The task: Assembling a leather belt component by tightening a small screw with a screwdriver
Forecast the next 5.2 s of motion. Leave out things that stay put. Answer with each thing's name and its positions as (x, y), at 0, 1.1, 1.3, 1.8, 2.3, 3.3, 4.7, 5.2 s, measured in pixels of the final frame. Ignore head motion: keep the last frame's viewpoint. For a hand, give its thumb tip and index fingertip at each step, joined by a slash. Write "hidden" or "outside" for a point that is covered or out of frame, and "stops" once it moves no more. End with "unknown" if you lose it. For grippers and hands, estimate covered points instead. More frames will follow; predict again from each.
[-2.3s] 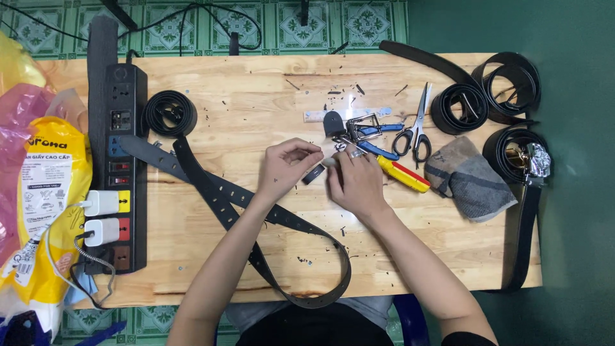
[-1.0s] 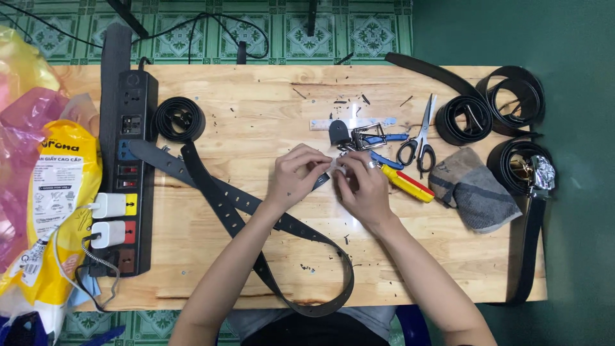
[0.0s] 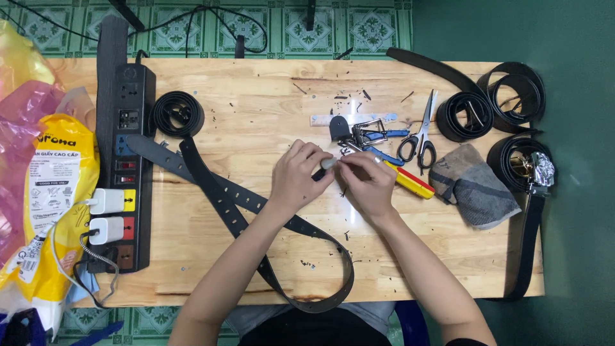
left hand: (330, 168)/(330, 158) (329, 175)/(331, 158) (328, 175)/(330, 159) (329, 174)/(328, 164) (328, 173)/(327, 166) (330, 172)/(329, 164) (331, 168)/(336, 150) (330, 170)/(335, 144)
right hand: (340, 162)/(340, 162) (336, 167)/(331, 166) (335, 166)/(329, 165) (336, 167)/(332, 166) (331, 169)/(329, 170) (332, 167)/(332, 169) (384, 175)/(390, 163) (396, 184)/(398, 171)

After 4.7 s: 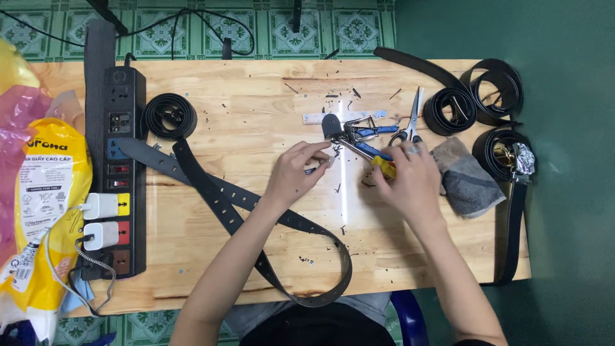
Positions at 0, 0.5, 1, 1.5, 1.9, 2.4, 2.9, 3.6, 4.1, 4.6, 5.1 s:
yellow and red screwdriver: (380, 162) (384, 169) (379, 171) (373, 170) (374, 169) (373, 169) (407, 163) (397, 142) (392, 131) (335, 160) (348, 151)
left hand: (327, 163)/(331, 146) (326, 165)/(330, 140) (327, 163)/(335, 137) (326, 163)/(335, 136) (327, 162)/(333, 136) (327, 162)/(337, 137) (326, 156)/(336, 143) (332, 159)/(341, 150) (320, 149)/(322, 129) (299, 133)/(285, 115) (312, 140)/(305, 122)
right hand: (378, 169)/(384, 156) (390, 177)/(391, 164) (388, 178)/(384, 167) (382, 176)/(378, 166) (383, 176)/(379, 166) (383, 175)/(379, 164) (411, 176)/(414, 159) (393, 157)/(390, 139) (379, 142)/(381, 134) (330, 164)/(342, 162) (340, 153)/(349, 153)

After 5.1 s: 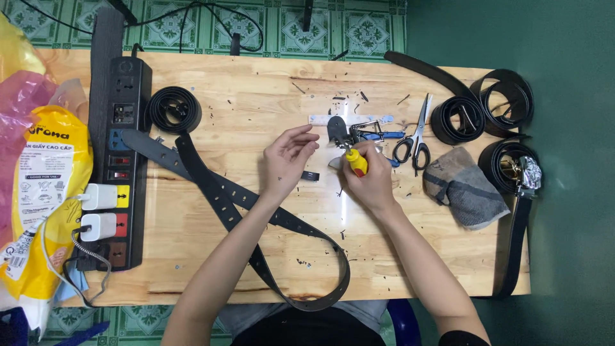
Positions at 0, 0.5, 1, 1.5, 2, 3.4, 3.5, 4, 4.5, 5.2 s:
yellow and red screwdriver: (353, 156) (390, 149) (385, 148) (377, 149) (378, 150) (377, 149) (377, 149) (376, 149) (377, 150) (401, 153)
small black leather belt loop: (309, 176) (309, 176) (309, 176) (309, 176) (309, 176) hidden hidden hidden (327, 170) (329, 171)
left hand: (317, 143)/(310, 124) (336, 164)/(343, 157) (341, 162)/(349, 164) (342, 162)/(347, 162) (322, 146)/(325, 140) (340, 165)/(348, 166) (340, 167)/(348, 169) (342, 166)/(347, 168) (342, 166)/(348, 165) (342, 169)/(353, 160)
right hand: (345, 158)/(353, 158) (364, 147)/(374, 155) (361, 148)/(374, 155) (357, 151)/(367, 153) (360, 151)/(367, 154) (360, 151)/(367, 154) (360, 152)/(367, 153) (359, 151)/(367, 154) (359, 152)/(367, 156) (370, 154)/(374, 151)

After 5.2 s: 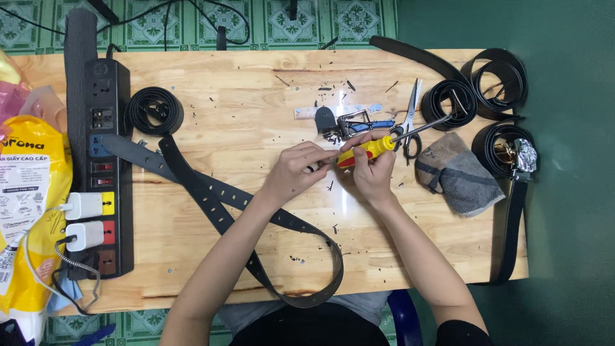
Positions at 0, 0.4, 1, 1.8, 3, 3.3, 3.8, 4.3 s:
yellow and red screwdriver: (386, 144) (373, 149) (352, 156) (359, 155) (368, 151) (351, 165) (343, 167) (350, 159)
left hand: (328, 164)/(338, 153) (328, 167)/(335, 133) (327, 174)/(330, 130) (322, 175)/(335, 134) (327, 179)/(335, 146) (327, 176)/(333, 145) (325, 177)/(330, 145) (324, 184)/(331, 144)
right hand: (354, 147)/(360, 143) (338, 153)/(352, 144) (322, 174)/(333, 131) (336, 179)/(347, 135) (335, 179)/(349, 139) (327, 179)/(337, 147) (330, 180)/(336, 162) (329, 179)/(337, 164)

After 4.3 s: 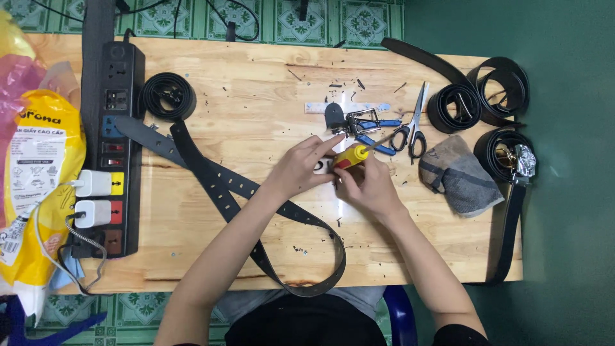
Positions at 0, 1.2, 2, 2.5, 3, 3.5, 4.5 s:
yellow and red screwdriver: (359, 152) (371, 128) (351, 155) stops
left hand: (333, 175)/(342, 136) (336, 174)/(340, 136) (353, 170)/(358, 143) (354, 171)/(356, 150) (355, 170)/(357, 148) (345, 168)/(343, 154) (344, 169)/(330, 175)
right hand: (338, 171)/(346, 156) (339, 160)/(353, 138) (340, 172)/(344, 158) (344, 169)/(347, 163) (346, 171)/(349, 162) (325, 165)/(339, 141) (337, 141)/(342, 177)

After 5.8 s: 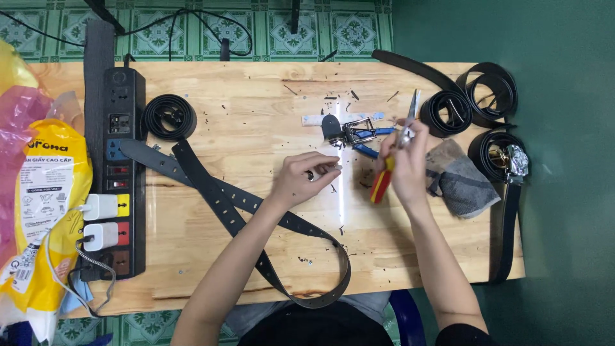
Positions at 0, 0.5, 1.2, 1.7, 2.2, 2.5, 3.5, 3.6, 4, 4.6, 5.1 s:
yellow and red screwdriver: (390, 161) (351, 176) (371, 196) stops
small black leather belt loop: (310, 175) (299, 171) (298, 172) (305, 172) (306, 172) (304, 174) hidden hidden hidden hidden hidden
small flat pale grey piece: (336, 167) (319, 146) (328, 171) (328, 176) (327, 177) (328, 177) (331, 174) (332, 174) (331, 176) stops
left hand: (338, 173)/(340, 161) (317, 150)/(315, 139) (322, 172)/(324, 164) (325, 176)/(326, 169) (326, 173)/(328, 166) (324, 174)/(328, 165) (322, 171)/(327, 168) (325, 172)/(327, 169) (327, 176)/(325, 173) stops
right hand: (393, 149)/(399, 125) (344, 173)/(338, 173) (328, 178)/(335, 158) (328, 183)/(333, 165) (323, 182)/(329, 166) (325, 180)/(331, 164) (326, 180)/(333, 165) (329, 179)/(336, 164) (328, 182)/(335, 165) (326, 187)/(334, 167) (327, 183)/(331, 173)

